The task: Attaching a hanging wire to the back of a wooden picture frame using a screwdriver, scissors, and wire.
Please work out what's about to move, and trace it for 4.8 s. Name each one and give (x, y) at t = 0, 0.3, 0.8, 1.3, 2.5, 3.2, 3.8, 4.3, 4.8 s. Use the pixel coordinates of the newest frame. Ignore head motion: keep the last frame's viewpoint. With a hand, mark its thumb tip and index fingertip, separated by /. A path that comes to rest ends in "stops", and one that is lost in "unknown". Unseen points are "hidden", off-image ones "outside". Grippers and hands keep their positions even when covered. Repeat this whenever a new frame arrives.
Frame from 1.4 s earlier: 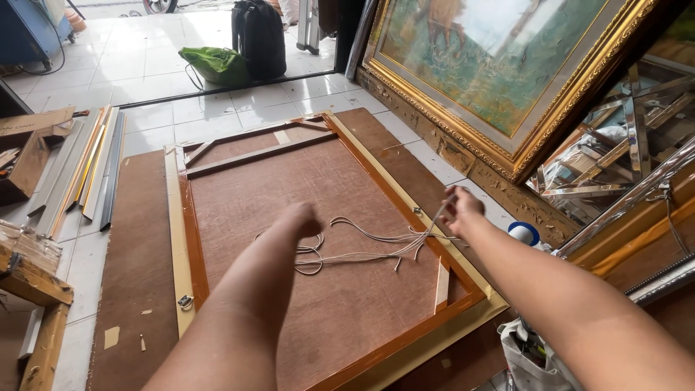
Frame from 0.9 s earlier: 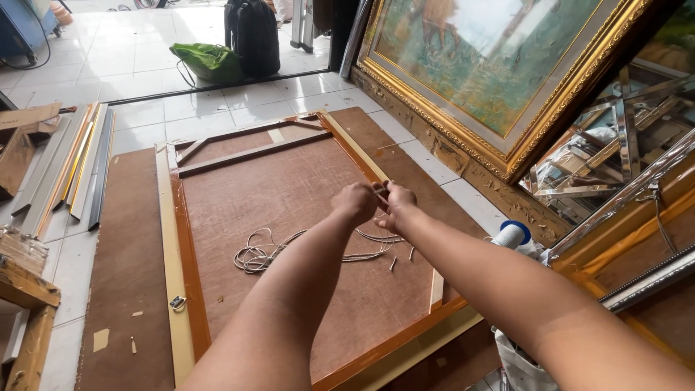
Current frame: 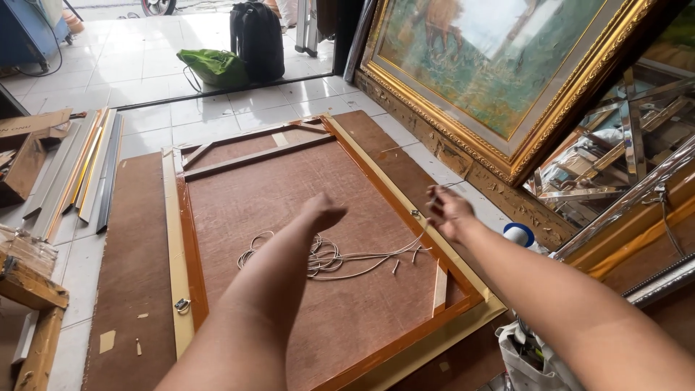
white hanging cord: (331, 257) (345, 258) (330, 261) (333, 263) (327, 254) (355, 260) (353, 261) (349, 247) (367, 255)
left hand: (338, 214)/(333, 214) (367, 185)/(359, 191) (293, 194)/(277, 198) (320, 206)/(307, 210) (315, 197)/(308, 196) (376, 213)/(369, 221) (359, 222)/(360, 229) (244, 243)/(242, 237) (388, 201)/(390, 199)
right hand: (440, 187)/(435, 188) (395, 187)/(391, 191) (452, 218)/(446, 221) (428, 241)/(426, 245) (376, 214)/(380, 228) (370, 208)/(369, 211) (385, 204)/(375, 205) (457, 199)/(449, 195) (384, 180)/(378, 181)

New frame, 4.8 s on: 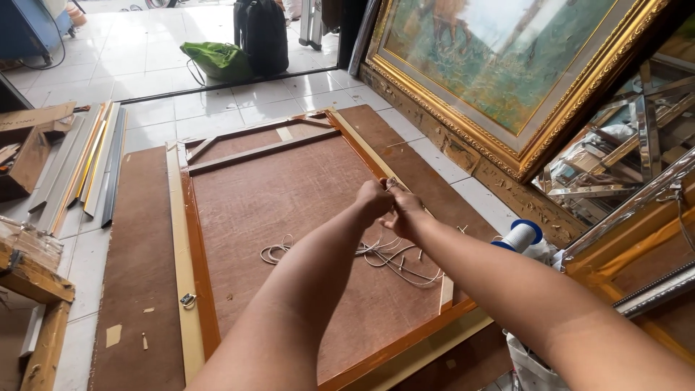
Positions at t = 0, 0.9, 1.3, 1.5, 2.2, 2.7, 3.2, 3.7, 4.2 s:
white hanging cord: (371, 252) (350, 242) (370, 244) (359, 247) (319, 252) (357, 249) (331, 244) (332, 248) (340, 238)
left hand: (393, 198)/(394, 196) (282, 226)/(281, 224) (397, 183)/(393, 189) (363, 203)/(359, 203) (296, 231)/(294, 224) (386, 198)/(382, 205) (324, 221)/(322, 220) (330, 218)/(330, 218) (346, 199)/(351, 205)
right hand: (389, 177)/(383, 177) (457, 187)/(446, 185) (392, 171)/(388, 170) (414, 177)/(406, 174) (459, 181)/(449, 181) (411, 181)/(403, 180) (429, 182)/(430, 182) (423, 209)/(431, 212) (387, 196)/(387, 211)

